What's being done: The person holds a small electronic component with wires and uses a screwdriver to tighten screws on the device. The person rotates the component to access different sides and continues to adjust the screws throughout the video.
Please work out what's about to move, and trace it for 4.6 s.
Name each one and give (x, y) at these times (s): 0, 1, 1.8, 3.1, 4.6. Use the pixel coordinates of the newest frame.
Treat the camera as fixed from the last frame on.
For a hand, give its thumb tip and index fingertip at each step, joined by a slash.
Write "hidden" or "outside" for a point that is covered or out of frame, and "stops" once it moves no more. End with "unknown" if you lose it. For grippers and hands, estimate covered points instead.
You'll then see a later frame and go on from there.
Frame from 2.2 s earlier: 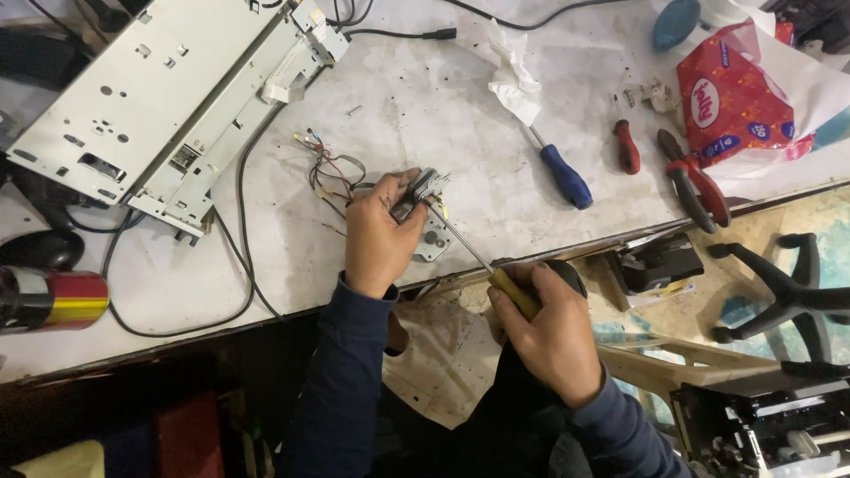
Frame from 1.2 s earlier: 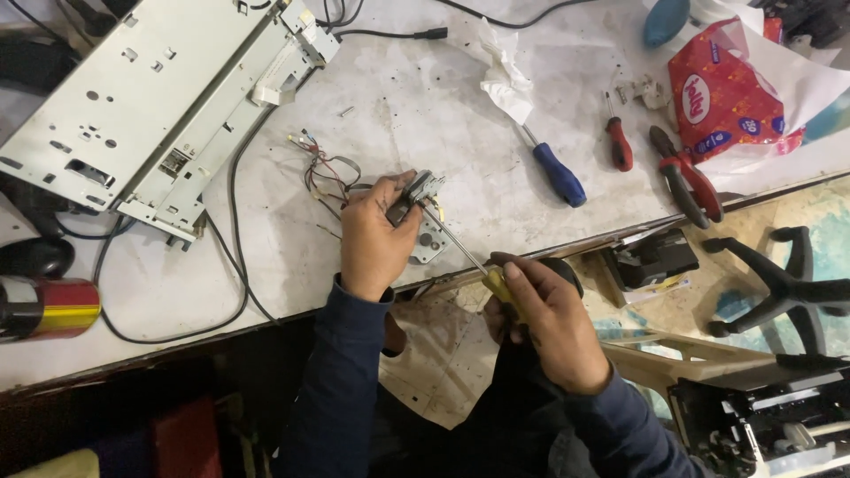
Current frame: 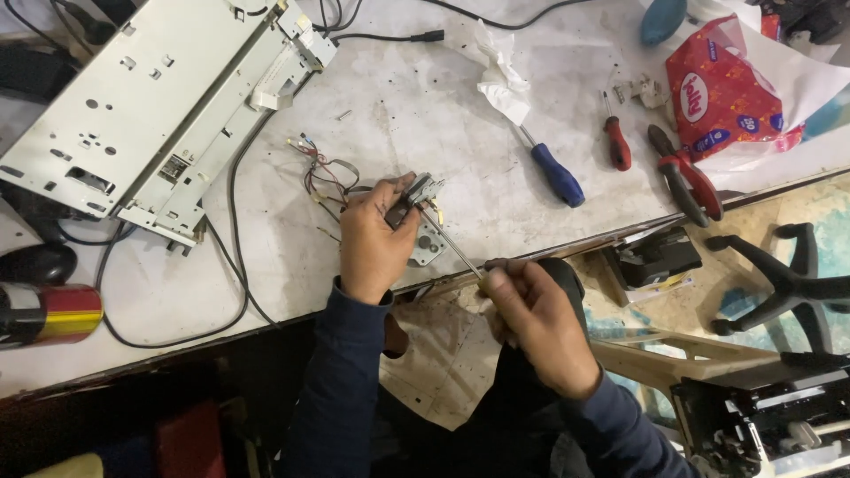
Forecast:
yellow-handled screwdriver: (483, 279) (482, 277) (478, 278) (480, 272) (499, 252)
left hand: (417, 208)/(414, 183) (415, 208)/(411, 192) (414, 208)/(409, 187) (409, 207)/(401, 181) (407, 221)/(417, 200)
right hand: (493, 282)/(488, 281) (491, 285)/(485, 284) (478, 297)/(485, 272) (481, 276)/(480, 269) (489, 271)/(497, 247)

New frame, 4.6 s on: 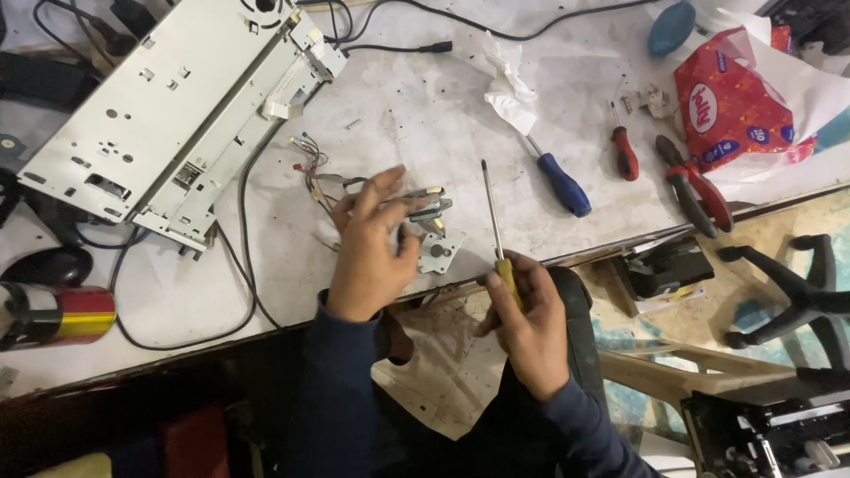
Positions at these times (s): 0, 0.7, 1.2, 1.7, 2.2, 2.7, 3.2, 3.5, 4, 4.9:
yellow-handled screwdriver: (502, 262) (525, 353) (548, 363) (521, 378) (517, 385) (518, 386) (521, 387) (545, 374) (552, 367) (554, 365)
small screw: (352, 123) hidden hidden hidden (457, 315) (452, 322) (447, 282) (492, 273) (503, 267) (503, 266)
left hand: (411, 230)/(422, 210) (363, 127)/(346, 120) (375, 70)/(387, 52) (430, 294)/(434, 291) (436, 301)/(440, 303) (440, 307)/(446, 311) (454, 317)/(473, 306) (457, 302)/(431, 252) (459, 274)/(425, 251) (462, 274)/(434, 247)
right hand: (492, 280)/(501, 256) (523, 375)/(521, 343) (547, 386)/(542, 352) (526, 400)/(517, 377) (520, 407)/(512, 390) (519, 403)/(513, 386) (529, 404)/(518, 373) (553, 393)/(543, 359) (560, 385)/(548, 351) (559, 384)/(548, 351)

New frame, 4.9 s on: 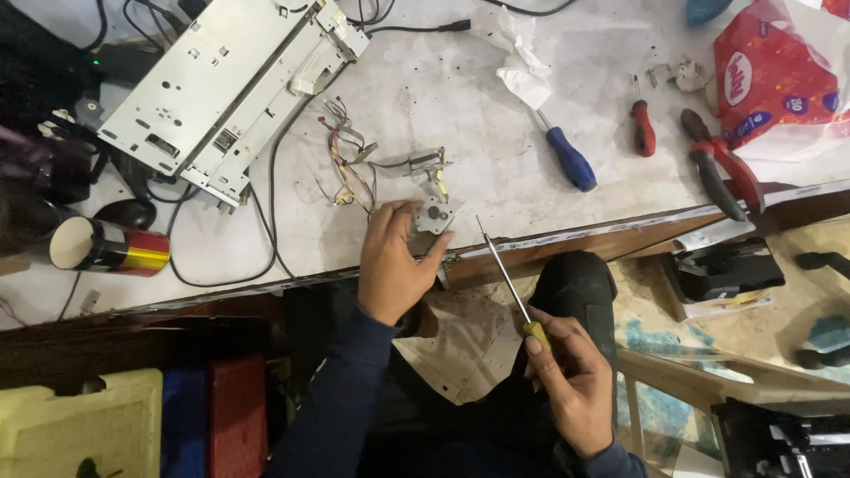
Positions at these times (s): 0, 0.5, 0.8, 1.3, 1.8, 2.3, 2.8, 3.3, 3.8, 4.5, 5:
yellow-handled screwdriver: (531, 325) (525, 307) (518, 268) (505, 260) (501, 256) (503, 251) (510, 250) (503, 251) (503, 249) (503, 249) (509, 254)
small wired motor with metal bracket: (425, 162) (426, 151) (426, 143) (432, 144) (438, 152) (442, 150) (445, 150) (443, 148) (438, 151) (435, 155) (443, 155)
small screw: (479, 223) (469, 205) (453, 174) hidden hidden hidden hidden hidden hidden hidden hidden
left hand: (448, 233)/(424, 207) (421, 152)/(421, 148) (424, 133)/(422, 147) (433, 136)/(431, 143) (443, 148)/(435, 152) (449, 149)/(435, 148) (451, 149)/(436, 153) (445, 147)/(428, 156) (441, 149)/(428, 155) (444, 156)/(431, 153) (445, 159)/(434, 157)
right hand: (532, 343)/(529, 313) (527, 323)/(523, 299) (521, 289)/(524, 261) (506, 272)/(511, 253) (498, 279)/(523, 260) (499, 265)/(524, 258) (517, 245)/(518, 247) (499, 268)/(522, 238) (510, 268)/(525, 249) stops

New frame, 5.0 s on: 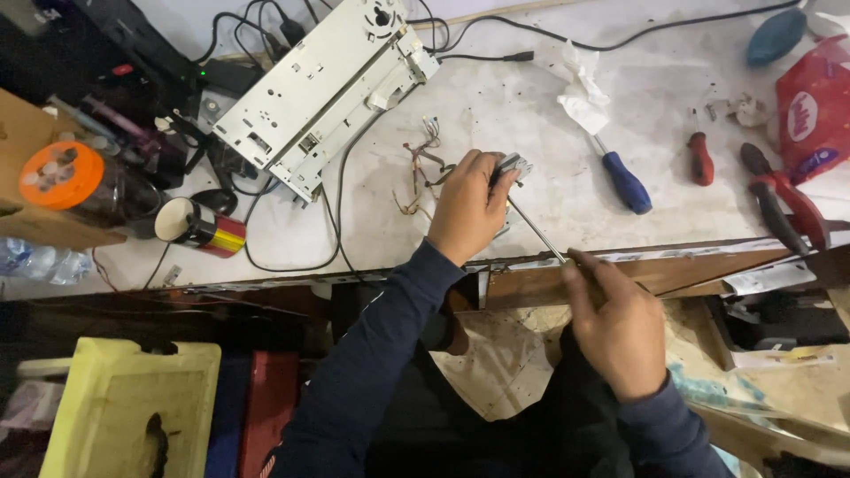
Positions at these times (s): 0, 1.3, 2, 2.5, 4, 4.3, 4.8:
yellow-handled screwdriver: (567, 266) (567, 262) (568, 268) (559, 276) (615, 338) (599, 338) (583, 309)
small wired motor with metal bracket: (510, 169) (514, 170) (521, 170) (517, 172) (472, 150) stops
left hand: (512, 172)/(500, 171) (518, 180)/(519, 165) (524, 177)/(521, 163) (513, 178)/(511, 165) (464, 187)/(480, 183) (459, 192)/(475, 183) (479, 199)/(480, 164)
right hand: (564, 277)/(578, 260) (573, 273)/(580, 264) (566, 287)/(578, 268) (558, 287)/(559, 258) (615, 353)/(607, 329) (598, 354)/(593, 331) (591, 325)/(583, 299)

